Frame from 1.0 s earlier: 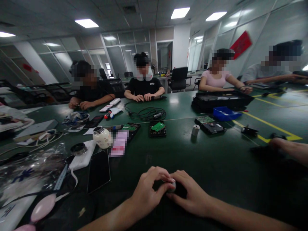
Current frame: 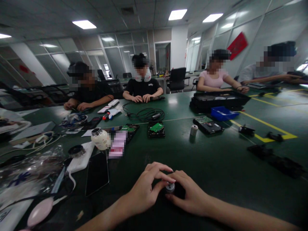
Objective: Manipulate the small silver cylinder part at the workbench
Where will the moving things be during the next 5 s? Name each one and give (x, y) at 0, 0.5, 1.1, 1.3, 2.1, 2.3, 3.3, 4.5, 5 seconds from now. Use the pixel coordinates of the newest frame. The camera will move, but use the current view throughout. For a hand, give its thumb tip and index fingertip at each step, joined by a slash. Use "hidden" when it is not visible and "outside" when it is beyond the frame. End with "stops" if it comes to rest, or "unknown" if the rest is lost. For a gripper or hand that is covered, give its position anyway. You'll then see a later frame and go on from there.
left hand: (166, 182)/(175, 180) (170, 185)/(174, 183) (148, 157)/(147, 153) (153, 156)/(151, 153) (169, 183)/(174, 181) (168, 187)/(178, 177) (149, 155)/(147, 154) unknown

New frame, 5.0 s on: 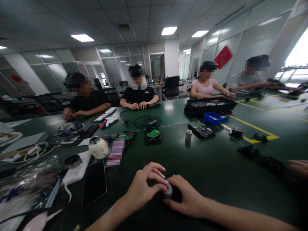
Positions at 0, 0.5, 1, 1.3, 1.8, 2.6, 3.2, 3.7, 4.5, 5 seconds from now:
left hand: (169, 188)/(167, 179) (168, 189)/(172, 180) (164, 178)/(159, 173) (147, 163)/(145, 162) (160, 174)/(154, 170) (168, 188)/(168, 183) (168, 191)/(169, 179) (149, 163)/(146, 160) (169, 187)/(165, 185) (167, 190)/(173, 181)

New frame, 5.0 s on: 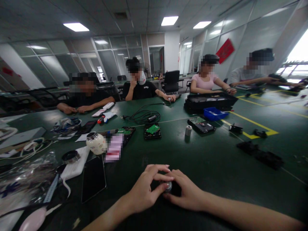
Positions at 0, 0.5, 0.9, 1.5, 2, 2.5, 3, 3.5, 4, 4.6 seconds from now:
left hand: (167, 185)/(173, 177) (169, 184)/(164, 179) (148, 158)/(144, 156) (163, 177)/(162, 174) (166, 183)/(170, 180) (169, 186)/(169, 180) (166, 179)/(164, 176) (163, 176)/(160, 171) (149, 162)/(149, 153) (165, 183)/(166, 180)

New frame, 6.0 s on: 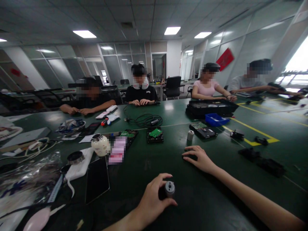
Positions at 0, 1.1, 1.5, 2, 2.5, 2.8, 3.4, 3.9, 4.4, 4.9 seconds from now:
right hand: (185, 157)/(183, 154) (172, 188)/(174, 184) (170, 187)/(169, 183) (184, 157)/(186, 157) (171, 185)/(173, 185) (171, 184)/(174, 186) (170, 189)/(170, 182) (186, 158)/(187, 154) (173, 175)/(177, 171) (170, 185)/(173, 176)

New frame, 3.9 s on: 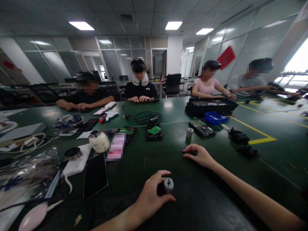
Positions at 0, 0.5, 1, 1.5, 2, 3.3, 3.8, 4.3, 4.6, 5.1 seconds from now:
right hand: (184, 155)/(185, 152) (172, 172)/(175, 168) (169, 182)/(172, 173) (173, 170)/(175, 167) (183, 156)/(183, 152) (174, 165)/(176, 162) (180, 156)/(180, 152) (167, 183)/(170, 182) (167, 183)/(171, 181) (174, 168)/(176, 166)

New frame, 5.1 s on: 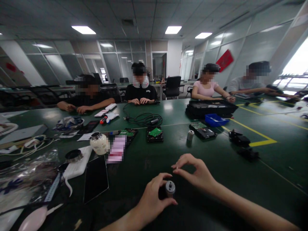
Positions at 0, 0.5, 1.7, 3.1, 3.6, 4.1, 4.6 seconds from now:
right hand: (176, 170)/(178, 169) (184, 157)/(186, 158) (173, 184)/(173, 177) (174, 178)/(177, 182) (171, 186)/(175, 192) (172, 187)/(173, 188) (185, 156)/(186, 157)

